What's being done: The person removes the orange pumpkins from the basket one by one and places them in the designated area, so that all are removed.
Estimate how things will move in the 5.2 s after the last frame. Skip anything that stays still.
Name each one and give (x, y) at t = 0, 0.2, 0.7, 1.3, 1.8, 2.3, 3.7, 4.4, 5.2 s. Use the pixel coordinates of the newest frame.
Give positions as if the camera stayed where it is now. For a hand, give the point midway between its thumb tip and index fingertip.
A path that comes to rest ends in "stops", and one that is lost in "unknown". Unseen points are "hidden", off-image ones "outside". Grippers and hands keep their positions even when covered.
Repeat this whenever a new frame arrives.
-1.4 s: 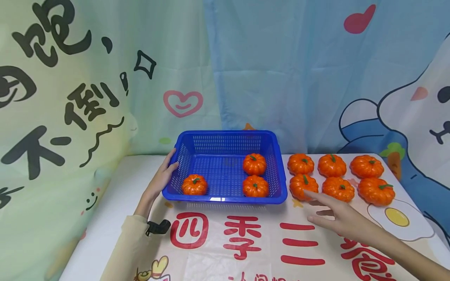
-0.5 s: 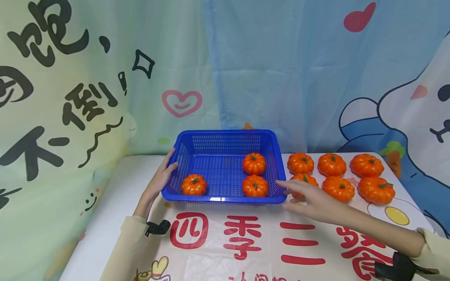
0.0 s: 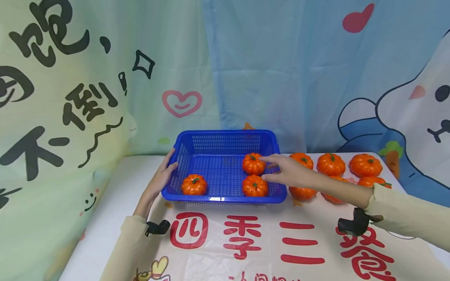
small orange pumpkin: (254, 165) (254, 165) (254, 165) (252, 165) (250, 165) (245, 157) (282, 219) (313, 214) (310, 213)
right hand: (265, 167) (260, 155) (255, 154) (250, 158) (247, 161) (247, 152) (283, 208) (314, 205) (310, 206)

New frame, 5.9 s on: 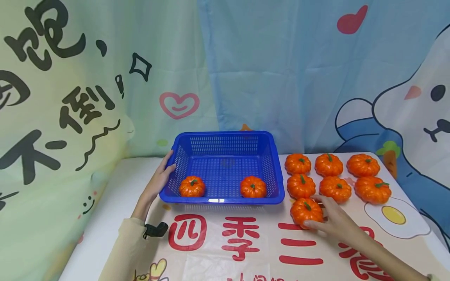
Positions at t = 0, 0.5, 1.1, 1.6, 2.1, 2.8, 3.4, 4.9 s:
right hand: (309, 207) (312, 198) (300, 208) (293, 211) (274, 218) (231, 186) (204, 175) (195, 184)

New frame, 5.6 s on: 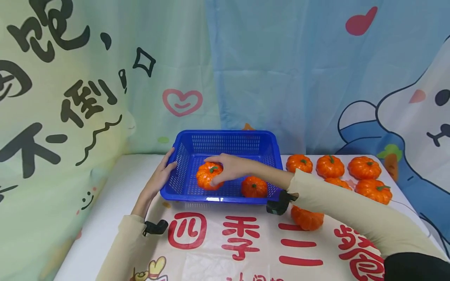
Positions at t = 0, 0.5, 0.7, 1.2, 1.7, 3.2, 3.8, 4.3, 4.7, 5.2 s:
small orange pumpkin: (210, 176) (233, 181) (244, 190) (301, 215) (346, 222) stops
right hand: (213, 171) (234, 176) (245, 184) (304, 205) (350, 215) (356, 206) (330, 209) (292, 215) (269, 212) (257, 185)

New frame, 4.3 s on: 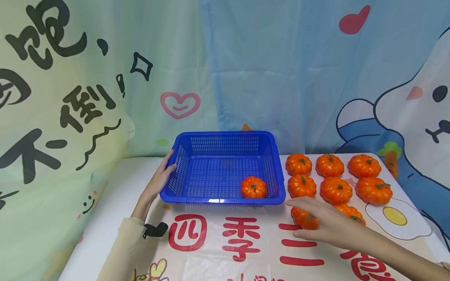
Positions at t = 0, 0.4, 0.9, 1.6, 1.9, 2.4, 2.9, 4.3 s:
small orange pumpkin: (254, 187) (254, 187) (253, 188) (246, 185) (246, 181) (278, 183) (362, 205) (386, 219)
right hand: (291, 215) (268, 213) (256, 186) (249, 182) (248, 180) (283, 179) (366, 203) (389, 211)

